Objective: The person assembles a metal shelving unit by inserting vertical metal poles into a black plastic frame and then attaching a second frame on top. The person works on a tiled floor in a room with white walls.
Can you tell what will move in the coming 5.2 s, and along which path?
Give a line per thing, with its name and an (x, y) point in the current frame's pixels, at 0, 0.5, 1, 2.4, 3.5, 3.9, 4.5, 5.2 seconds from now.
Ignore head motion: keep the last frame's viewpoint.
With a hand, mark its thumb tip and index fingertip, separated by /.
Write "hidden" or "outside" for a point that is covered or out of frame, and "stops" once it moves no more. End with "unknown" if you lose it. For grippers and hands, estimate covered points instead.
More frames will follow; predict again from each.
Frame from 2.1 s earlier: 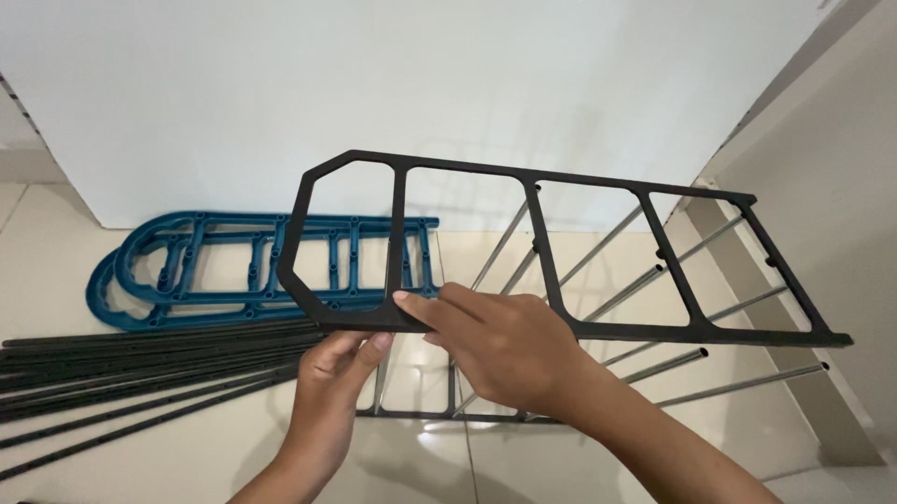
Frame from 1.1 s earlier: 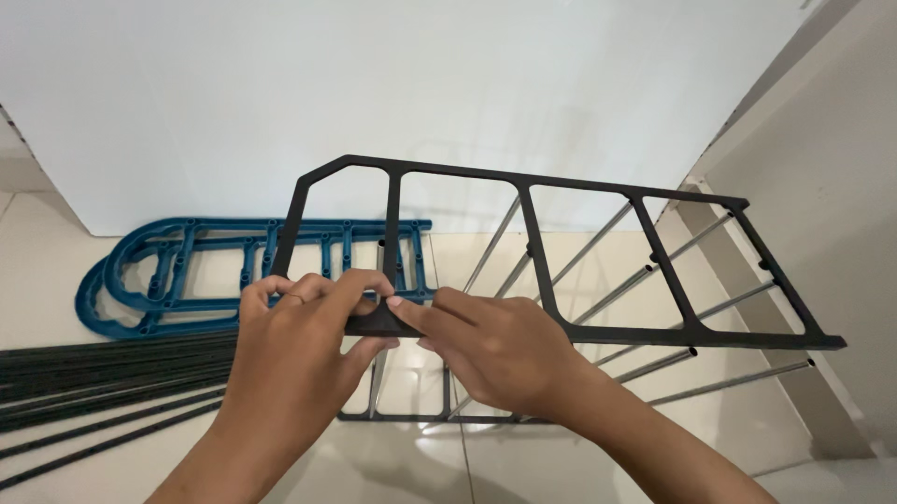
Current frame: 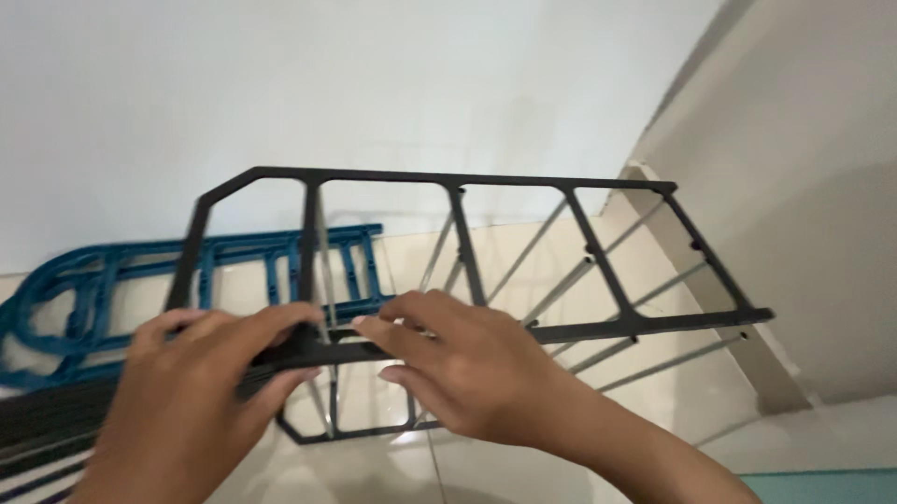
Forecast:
black plastic ladder-shaped side frame: (467, 253) (460, 263) (440, 261) (457, 275) (465, 271) (466, 272) (459, 280) (460, 283)
left hand: (302, 383)/(298, 323) (304, 375)/(289, 362) (294, 347)/(292, 312) (269, 202)/(291, 182) (295, 206)/(308, 190) (292, 208)/(304, 198) (267, 202)/(297, 184) (247, 243)/(250, 214)
right hand: (389, 378)/(366, 324) (612, 256)/(615, 212) (665, 265)/(669, 222) (393, 207)/(376, 159) (405, 183)/(370, 172) (406, 185)/(366, 175) (403, 189)/(366, 178) (397, 194)/(357, 170)

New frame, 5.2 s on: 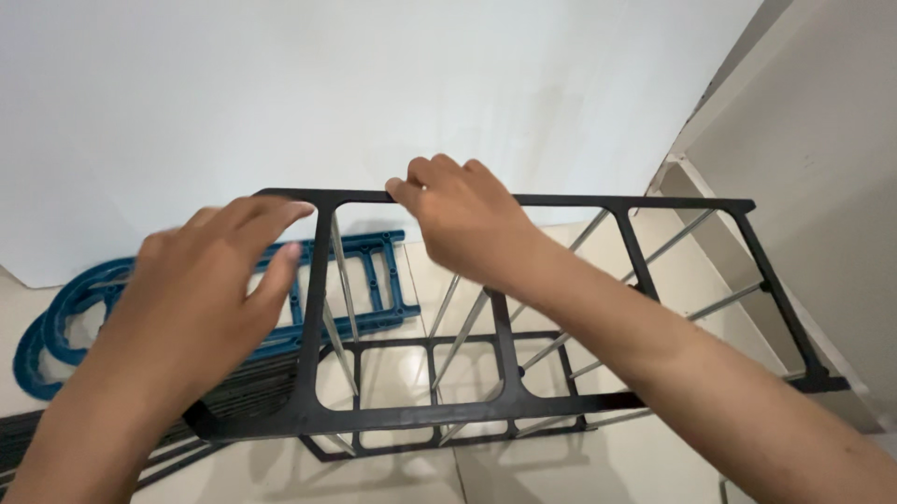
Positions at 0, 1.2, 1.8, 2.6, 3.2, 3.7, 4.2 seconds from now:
left hand: (286, 257)/(288, 228) (316, 313)/(311, 275) (321, 314)/(317, 283) (310, 451)/(306, 384) (311, 419)/(310, 361) (313, 418)/(316, 365) (313, 421)/(304, 362)
right hand: (434, 206)/(393, 182) (363, 375)/(337, 309) (363, 376)/(341, 345) (380, 457)/(351, 392) (383, 411)/(371, 391) (385, 420)/(376, 395) (388, 415)/(379, 389)

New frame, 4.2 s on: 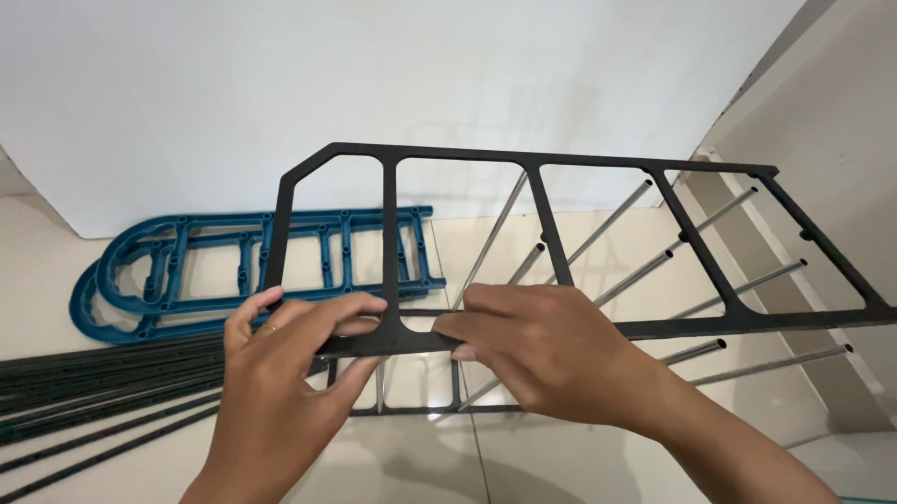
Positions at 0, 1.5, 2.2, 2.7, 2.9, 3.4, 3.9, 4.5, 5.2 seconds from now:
left hand: (383, 359)/(378, 303) (378, 361)/(375, 311) (377, 363)/(376, 312) (390, 368)/(386, 308) (389, 374)/(382, 319) (392, 386)/(383, 336) (388, 379)/(377, 329) (395, 374)/(359, 362) (410, 376)/(382, 328)
right hand: (460, 353)/(449, 331) (438, 346)/(407, 313) (429, 357)/(408, 320) (430, 353)/(411, 321) (432, 350)/(411, 321) (435, 353)/(415, 331) (433, 353)/(406, 330) (429, 344)/(414, 336) (429, 348)/(417, 335)

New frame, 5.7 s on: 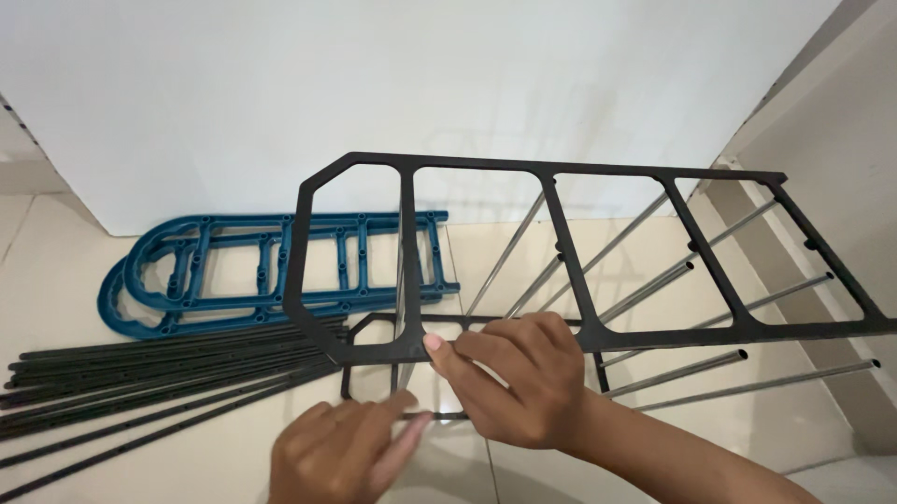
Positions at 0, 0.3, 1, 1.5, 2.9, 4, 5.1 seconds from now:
black plastic ladder-shaped side frame: (568, 249) (566, 247) (565, 250) (567, 250) (569, 242) (562, 238) (553, 266)
left hand: (417, 417)/(401, 402) (405, 434)/(390, 410) (404, 375)/(409, 357) (416, 373)/(408, 345) (409, 284)/(408, 209) (406, 246)/(392, 182) (499, 290)/(502, 259)
right hand: (445, 349)/(433, 338) (443, 347)/(434, 338) (449, 367)/(429, 346) (452, 363)/(429, 344) (473, 363)/(471, 326) (537, 305)/(516, 282) (575, 302)/(566, 253)

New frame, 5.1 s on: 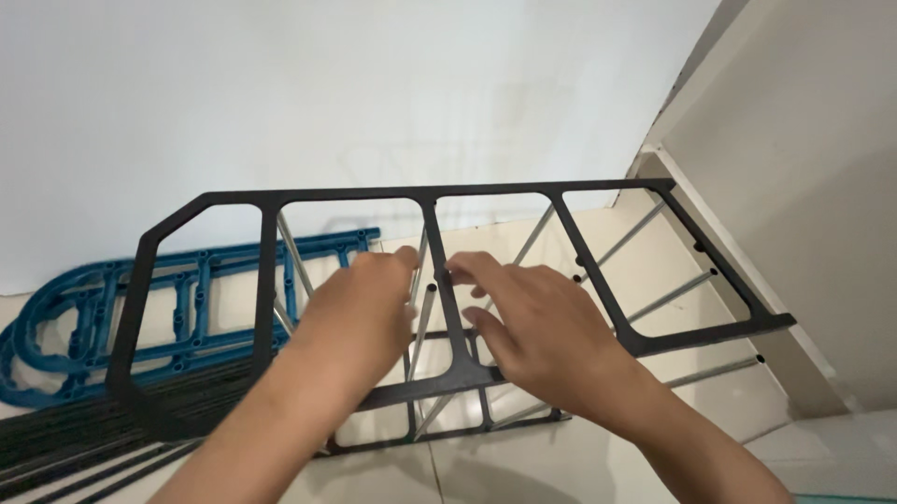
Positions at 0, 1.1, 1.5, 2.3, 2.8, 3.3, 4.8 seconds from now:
left hand: (402, 306)/(403, 274) (428, 213)/(425, 181) (409, 210)/(414, 196) (409, 220)/(411, 199) (417, 210)/(424, 197) stops
right hand: (468, 312)/(455, 264) (468, 295)/(448, 245) (467, 307)/(455, 252) (485, 262)/(470, 236) (454, 212)/(446, 173) (446, 206)/(452, 196) (447, 203)/(460, 202)

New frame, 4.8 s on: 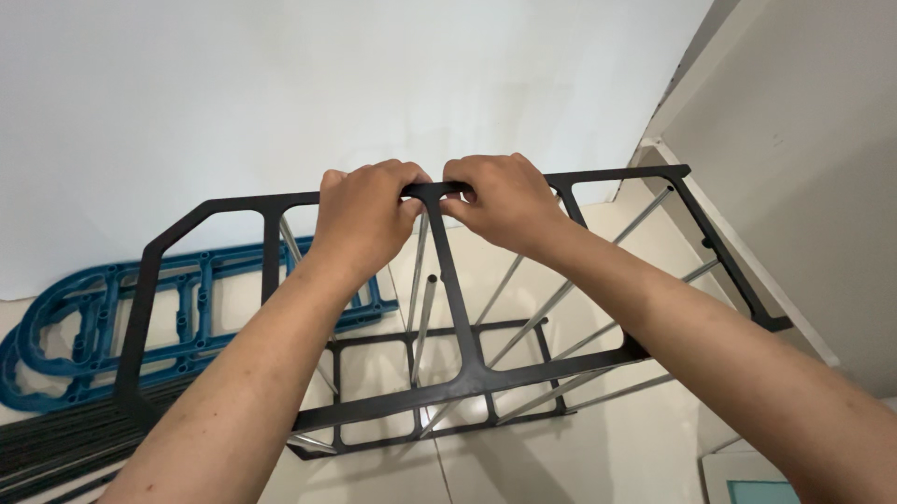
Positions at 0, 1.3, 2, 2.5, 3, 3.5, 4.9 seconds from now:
black plastic ladder-shaped side frame: (451, 280) (444, 275) (453, 270) (445, 263) (429, 260) (428, 273) (424, 274)
left hand: (419, 204)/(427, 202) (419, 199)/(417, 198) (420, 198)/(420, 199) (413, 198)/(410, 198) (382, 250)/(379, 204) (419, 292)/(420, 280) (448, 400)/(434, 345)
right hand: (446, 202)/(460, 200) (441, 199)/(464, 199) (444, 193)/(461, 194) (441, 189)/(454, 183) (471, 229)/(448, 171) (450, 283)/(425, 242) (478, 389)/(473, 356)

